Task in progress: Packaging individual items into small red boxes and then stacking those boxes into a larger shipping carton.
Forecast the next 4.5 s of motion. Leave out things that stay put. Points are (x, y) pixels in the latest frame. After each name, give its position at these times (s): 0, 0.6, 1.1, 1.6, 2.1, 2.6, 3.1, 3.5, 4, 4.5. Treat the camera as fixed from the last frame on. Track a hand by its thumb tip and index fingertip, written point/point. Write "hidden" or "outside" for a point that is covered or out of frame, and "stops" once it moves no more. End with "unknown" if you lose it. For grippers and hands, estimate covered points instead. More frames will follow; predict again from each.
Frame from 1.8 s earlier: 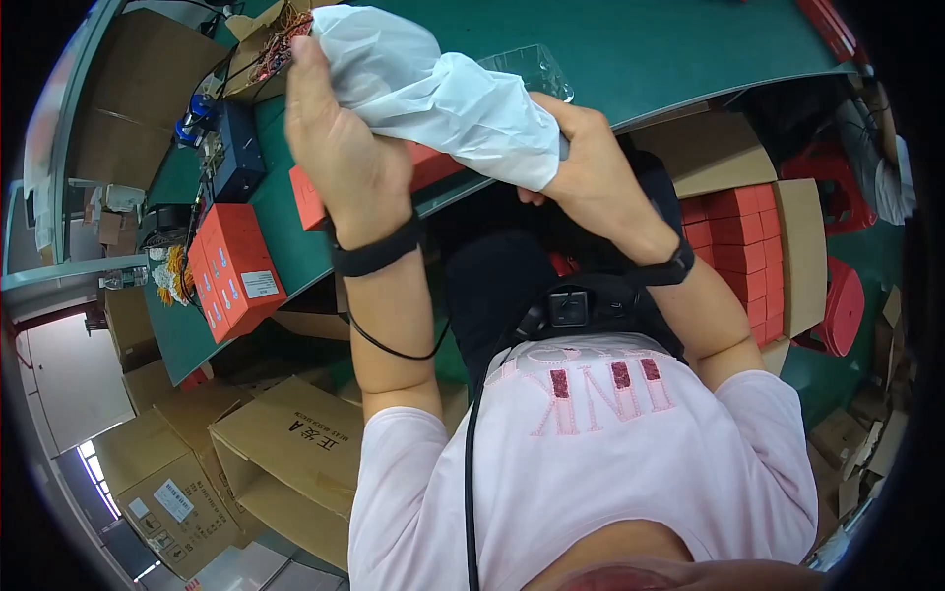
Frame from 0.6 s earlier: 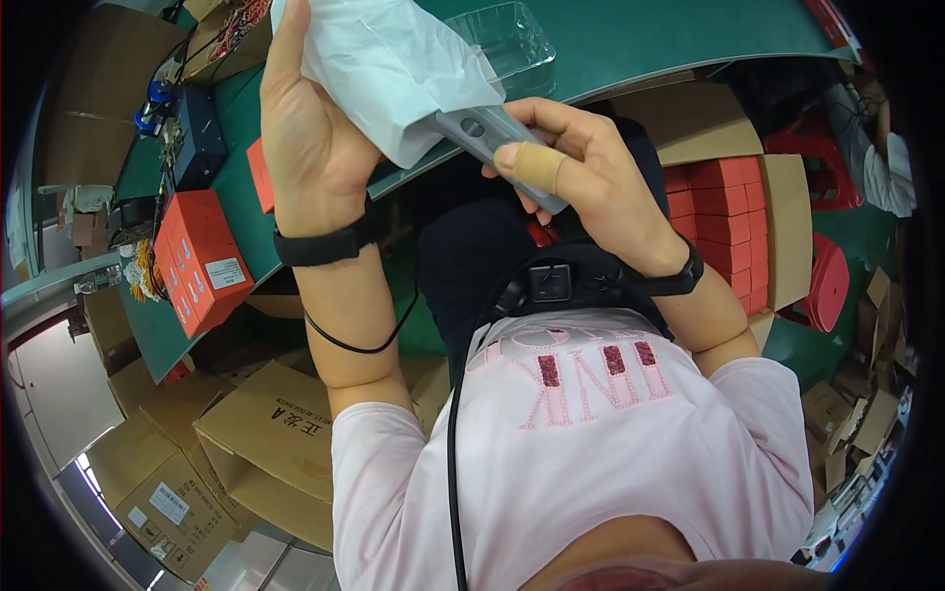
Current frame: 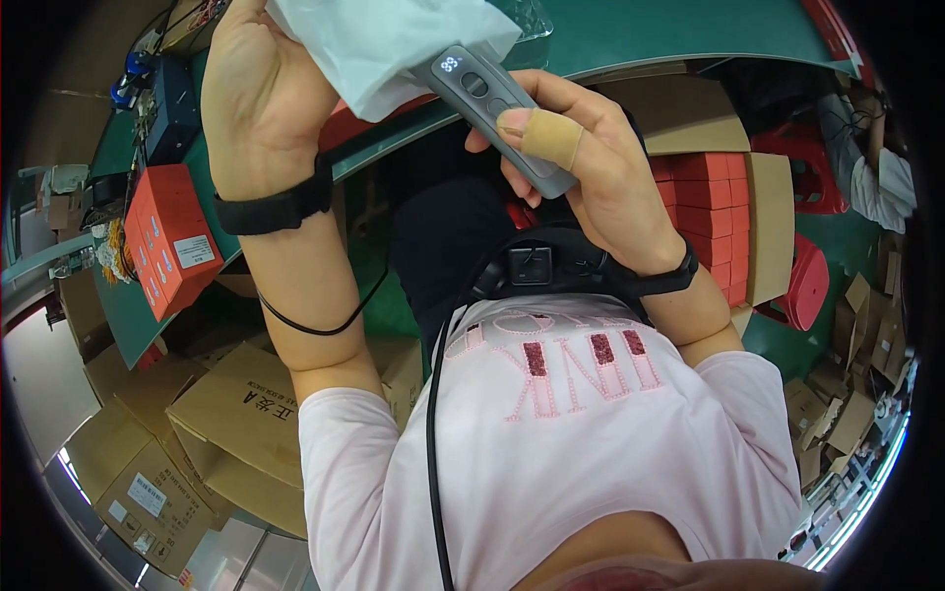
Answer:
white protective bag: (387, 41) (431, 6) outside outside (407, 7) (658, 251) (453, 8) (413, 40) (467, 6) outside
grey handheld fan: (484, 103) (567, 91) hidden hidden hidden hidden hidden hidden hidden hidden
red Handheld Fan box: (343, 126) (343, 126) (343, 126) (343, 126) (343, 126) (343, 126) (321, 88) (326, 90) (345, 57) outside
clear plastic tray: (529, 21) (529, 21) (529, 21) (529, 21) (529, 21) (529, 21) (529, 21) (529, 21) outside outside
left hand: outside outside outside outside outside (570, 247)/(615, 200) (373, 119)/(310, 10) (390, 118)/(344, 29) (411, 90)/outside outside
right hand: (506, 122)/(469, 101) (510, 97)/(502, 34) (575, 80)/(578, 5) (639, 99)/(745, 6) (605, 47)/(585, 35) (607, 126)/(554, 153) (521, 10)/outside (418, 44)/(389, 19) outside outside

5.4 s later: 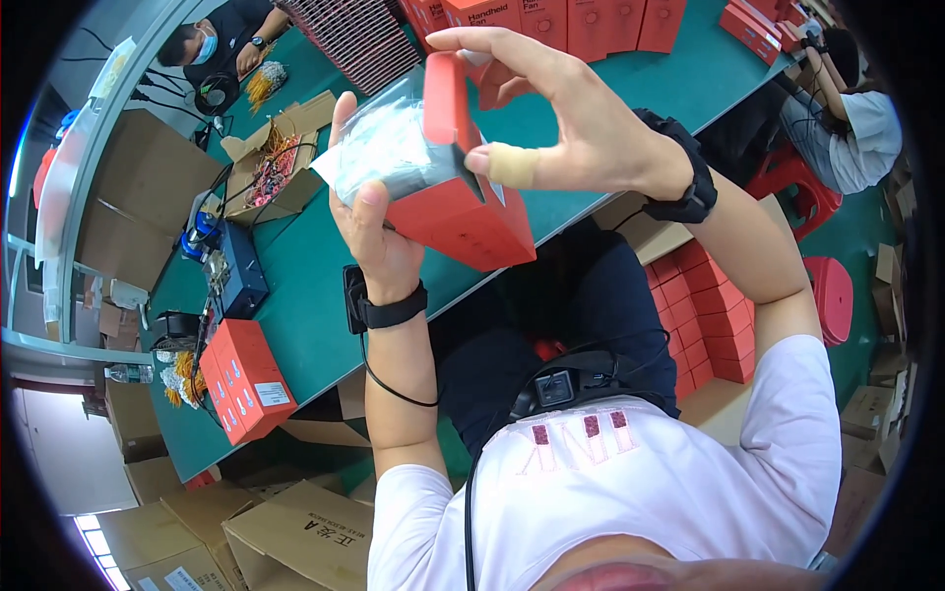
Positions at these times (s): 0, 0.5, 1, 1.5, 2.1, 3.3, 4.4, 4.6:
white protective bag: (376, 151) (468, 157) (483, 195) hidden hidden hidden hidden hidden
red Handheld Fan box: (465, 199) (505, 183) (501, 181) (466, 178) (454, 165) (694, 34) (675, 28) (675, 28)
clear plastic tray: (387, 145) (479, 144) hidden hidden hidden hidden hidden hidden
red Handheld Fan box: (253, 377) (253, 377) (253, 377) (253, 377) (253, 377) (253, 377) (301, 344) (372, 327)
left hand: (370, 181)/(348, 101) (431, 146)/(381, 87) (525, 199)/(488, 145) (535, 205)/(424, 154) (528, 197)/(433, 163) (365, 331)/(314, 310) (345, 344)/(298, 291) (399, 333)/(352, 247)
right hand: (474, 167)/(436, 45) (511, 97)/outside (498, 146)/(503, 52) (481, 167)/(443, 122) (469, 207)/(458, 182) (706, 15)/outside (467, 311)/(412, 225) (454, 324)/(407, 211)

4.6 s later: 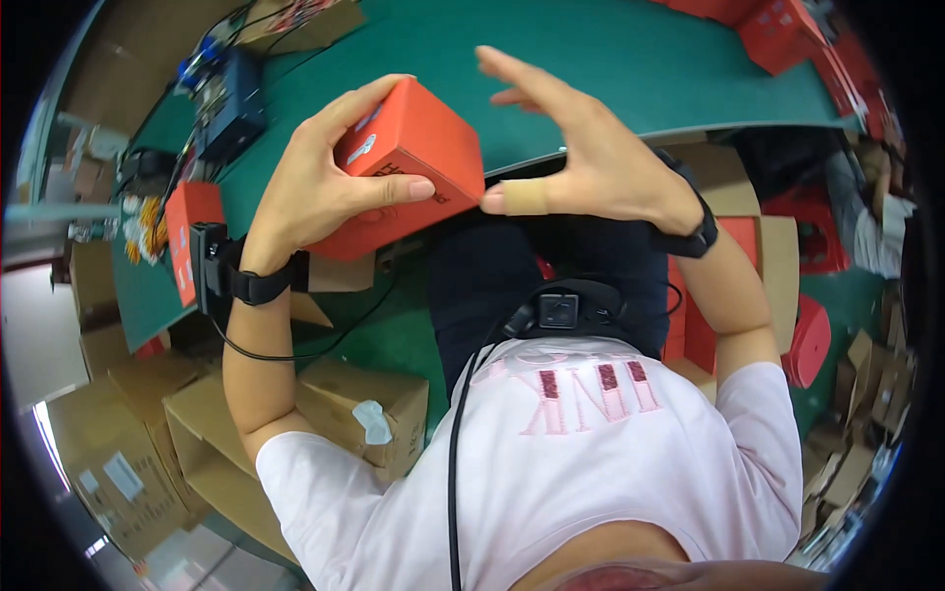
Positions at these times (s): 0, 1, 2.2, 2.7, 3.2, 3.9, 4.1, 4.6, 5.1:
red Handheld Fan box: (402, 165) (546, 115) (559, 149) (540, 161) (500, 174) (518, 155) (523, 147) (492, 127) (450, 129)
clear plastic tray: hidden hidden hidden hidden hidden hidden (518, 137) (533, 128) (501, 98)
left hand: (430, 184)/(397, 74) (525, 161)/(527, 73) (524, 208)/(569, 126) (529, 209)/(575, 136) (502, 221)/(538, 144) (489, 208)/(502, 114) (494, 210)/(492, 90) (484, 190)/(475, 78) (455, 175)/(442, 76)
right hand: (497, 193)/(485, 49) (554, 110)/(537, 88) (568, 184)/(562, 133) (567, 197)/(556, 145) (544, 197)/(529, 146) (588, 163)/(578, 124) (577, 149)/(564, 111) (562, 167)/(523, 115) (519, 94)/(510, 83)

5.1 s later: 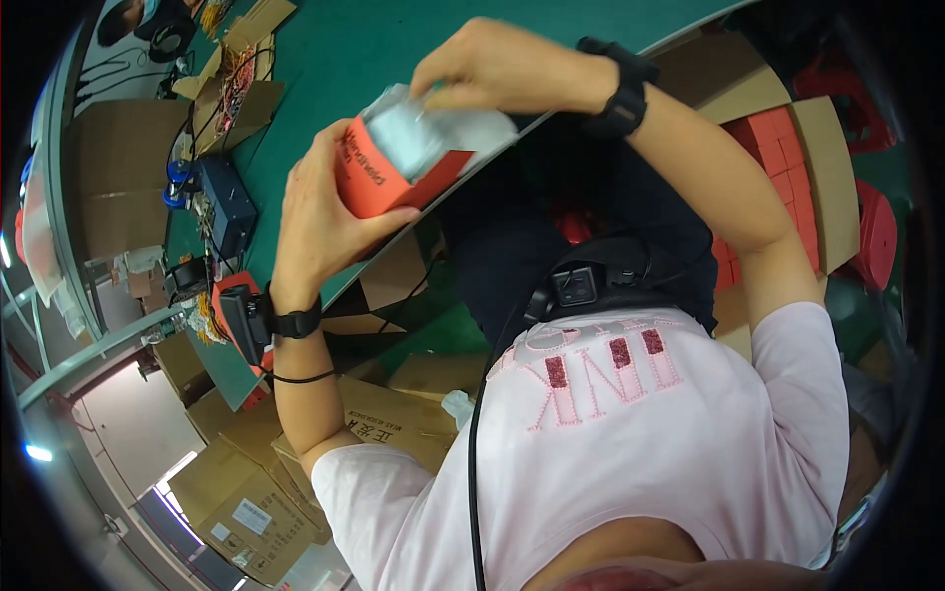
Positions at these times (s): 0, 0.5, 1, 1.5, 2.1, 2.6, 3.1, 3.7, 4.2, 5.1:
red Handheld Fan box: (387, 170) (314, 218) (292, 286) stops
clear plastic tray: (405, 130) (443, 120) (450, 110) stops
white protective bag: (405, 139) (408, 117) (359, 140) (308, 169) (355, 149) (350, 172) (302, 162) (365, 148) (372, 150) (384, 93)
left hand: (411, 211)/(354, 124) (428, 148)/(363, 81) (394, 110)/(282, 44) (179, 184)/(203, 125) (231, 166)/(252, 121) (221, 173)/(253, 116) (211, 206)/(254, 120) (272, 142)/(291, 104) (252, 118)/(292, 64) (415, 111)/(419, 60)
right hand: (433, 103)/(423, 93) (415, 77)/(402, 63) (301, 121)/(266, 98) (418, 218)/(401, 182) outside (422, 212)/(394, 169) (469, 218)/(450, 207) (480, 230)/(442, 199) (486, 235)/(442, 178) (487, 200)/(485, 60)

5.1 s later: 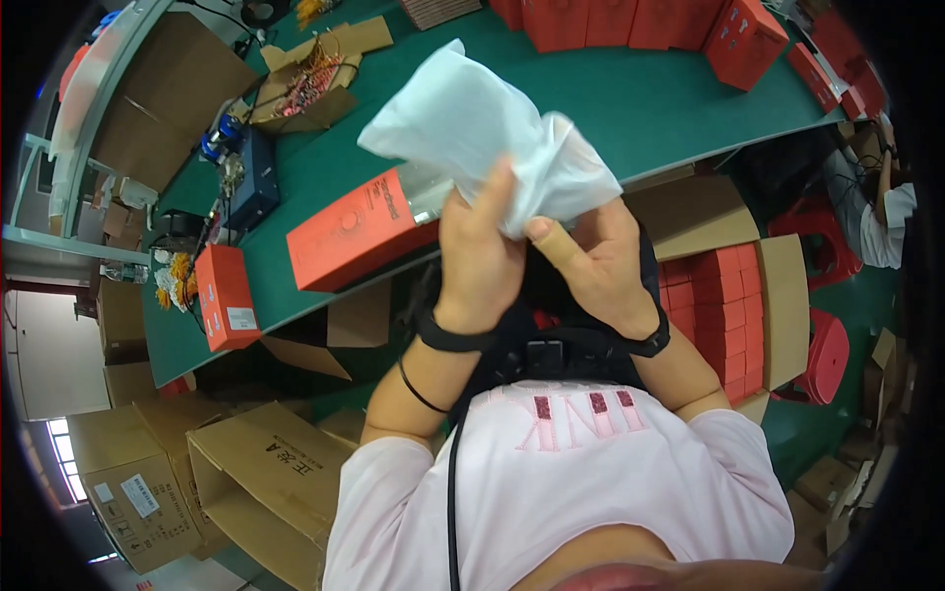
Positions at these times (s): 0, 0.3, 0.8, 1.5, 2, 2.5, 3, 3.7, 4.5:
red Handheld Fan box: (354, 229) (354, 229) (354, 229) (354, 229) (363, 225) (364, 225) (386, 193) (427, 156) (420, 158)
clear plastic tray: (425, 189) (425, 189) (425, 189) (425, 189) (425, 189) (425, 189) (448, 143) (382, 70) (376, 108)
white protective bag: (487, 136) (430, 133) (435, 154) (546, 335) (465, 173) (450, 187) (431, 150) (386, 85) hidden
left hand: (502, 157)/(507, 127) (383, 130)/(416, 101) (392, 138)/(408, 114) (488, 298)/(516, 280) (415, 254)/(384, 164) (419, 252)/(387, 170) (424, 214)/(382, 128) (412, 122)/(359, 67) (387, 109)/(392, 88)
right hand: (527, 236)/(554, 144) (573, 229)/(655, 154) (619, 199)/(651, 164) (542, 301)/(491, 276) (487, 165)/(457, 148) (441, 150)/(434, 112) (524, 120)/(491, 115) (445, 105)/(408, 30) (433, 132)/outside

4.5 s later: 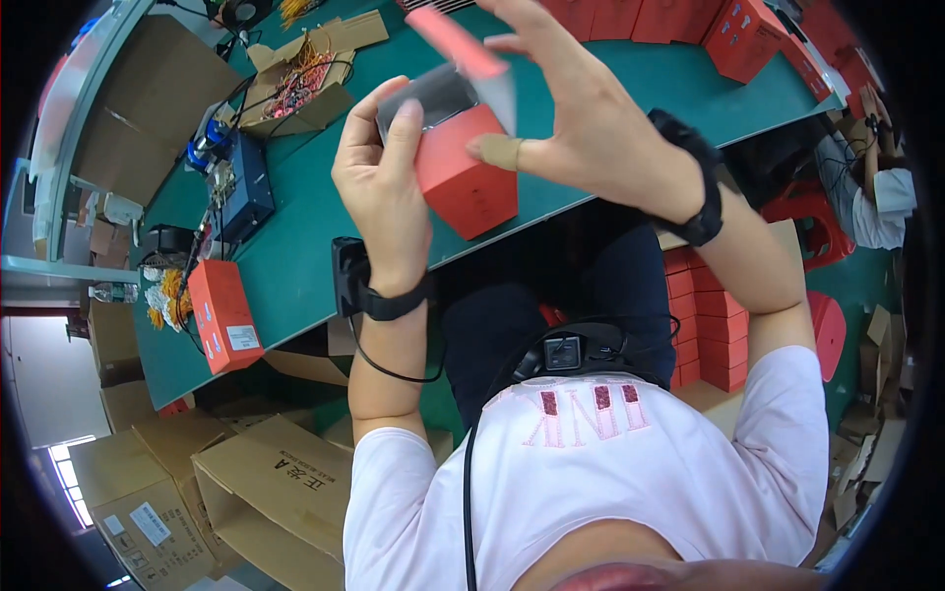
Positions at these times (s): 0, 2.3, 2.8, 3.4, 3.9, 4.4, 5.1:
red Handheld Fan box: (744, 38) hidden (734, 72) hidden hidden hidden hidden
red Handheld Fan box: (223, 315) (228, 311) (393, 198) (511, 152) (516, 186) (494, 222) (486, 221)
left hand: (405, 105)/(408, 82) (234, 332)/(211, 341) (309, 253)/(352, 204) (547, 195)/(521, 91) (565, 222)/(571, 139) (547, 250)/(583, 183) (539, 259)/(572, 194)

